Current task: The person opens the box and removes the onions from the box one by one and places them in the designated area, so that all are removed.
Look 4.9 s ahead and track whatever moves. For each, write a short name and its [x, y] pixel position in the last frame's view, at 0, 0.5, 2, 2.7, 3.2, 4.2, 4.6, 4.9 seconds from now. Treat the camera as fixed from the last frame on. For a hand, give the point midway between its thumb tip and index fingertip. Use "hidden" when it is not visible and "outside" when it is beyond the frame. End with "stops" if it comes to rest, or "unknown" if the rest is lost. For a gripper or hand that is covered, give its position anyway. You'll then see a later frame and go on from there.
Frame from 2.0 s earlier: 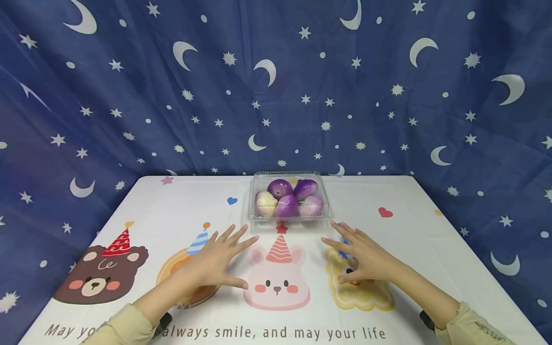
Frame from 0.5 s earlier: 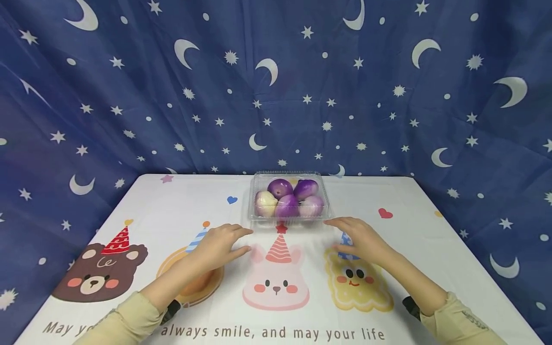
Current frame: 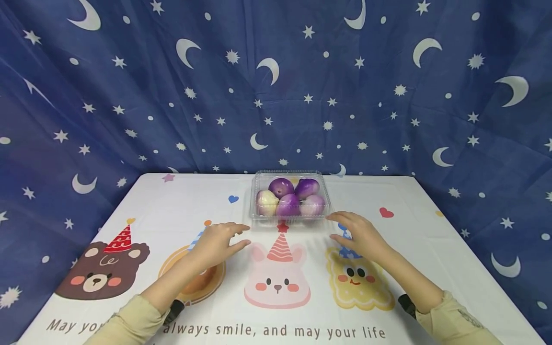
left hand: [249, 236] [241, 224] [248, 212] [249, 213] [249, 212] [251, 213] [251, 212] [256, 210]
right hand: [328, 228] [319, 217] [272, 205] [252, 205] [252, 210] [251, 215] [252, 215] [255, 212]

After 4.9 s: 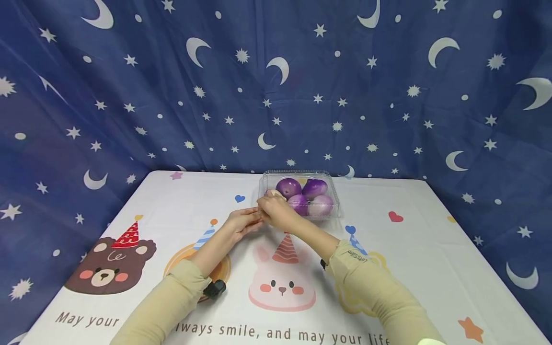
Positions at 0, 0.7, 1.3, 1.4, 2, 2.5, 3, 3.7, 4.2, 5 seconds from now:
left hand: [262, 210] [259, 213] [258, 213] [258, 214] [257, 214] [257, 214] [256, 214] [257, 214] [254, 216] [274, 223]
right hand: [261, 212] [261, 213] [270, 210] [272, 209] [297, 208] [317, 210] [334, 210] [345, 213] [339, 217] [336, 220]

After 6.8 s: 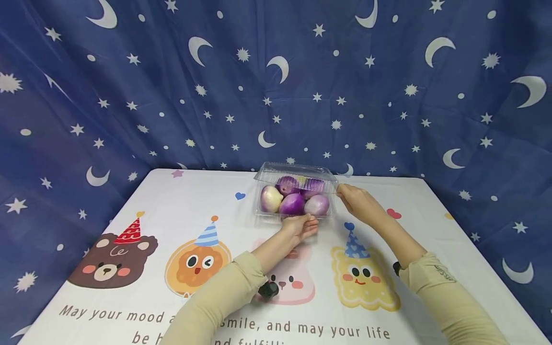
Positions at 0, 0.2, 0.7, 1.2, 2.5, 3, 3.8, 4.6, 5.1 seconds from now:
clear plastic clamshell box: [296, 194] [296, 194] [295, 193] [295, 193] [295, 193] [294, 195] [296, 199] [297, 203] [298, 208]
left hand: [312, 216] [312, 216] [300, 216] [272, 215] [256, 208] [254, 216] [256, 215] [259, 218] [261, 225]
right hand: [338, 196] [338, 194] [336, 189] [336, 181] [339, 167] [339, 163] [334, 169] [334, 174] [334, 176]

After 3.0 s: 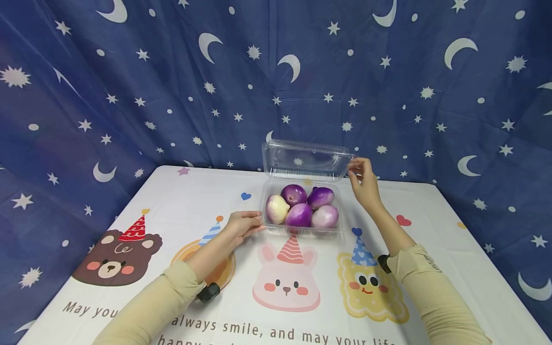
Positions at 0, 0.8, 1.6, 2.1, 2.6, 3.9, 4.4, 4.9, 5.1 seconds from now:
clear plastic clamshell box: [303, 198] [305, 203] [305, 207] [306, 211] [307, 215] stops
left hand: [261, 218] [263, 218] [266, 221] [267, 228] unknown
right hand: [350, 167] [344, 172] [343, 177] [343, 179] [337, 186] [341, 187] [324, 189] [312, 209] [304, 213]

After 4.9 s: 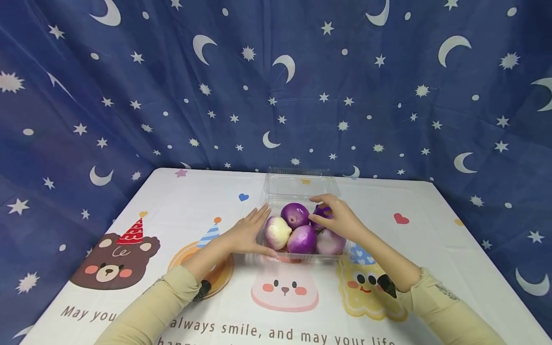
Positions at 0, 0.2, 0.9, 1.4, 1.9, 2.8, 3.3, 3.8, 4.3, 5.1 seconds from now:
white and purple onion: [278, 233] [278, 233] [278, 233] [278, 233] [280, 233] [286, 213] [301, 203] [317, 196] [333, 195] [350, 191]
right hand: [309, 209] [300, 213] [279, 222] [275, 225] [275, 228] [284, 209] [300, 196] [312, 189] [328, 187] [350, 185]

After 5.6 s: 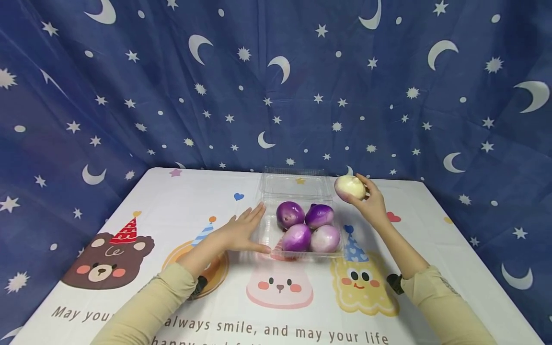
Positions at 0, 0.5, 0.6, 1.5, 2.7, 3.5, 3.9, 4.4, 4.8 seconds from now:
white and purple onion: [350, 189] [353, 191] [353, 191] [349, 200] [348, 204] stops
right hand: [351, 186] [353, 188] [353, 189] [350, 196] [347, 201] [346, 201] [349, 199] stops

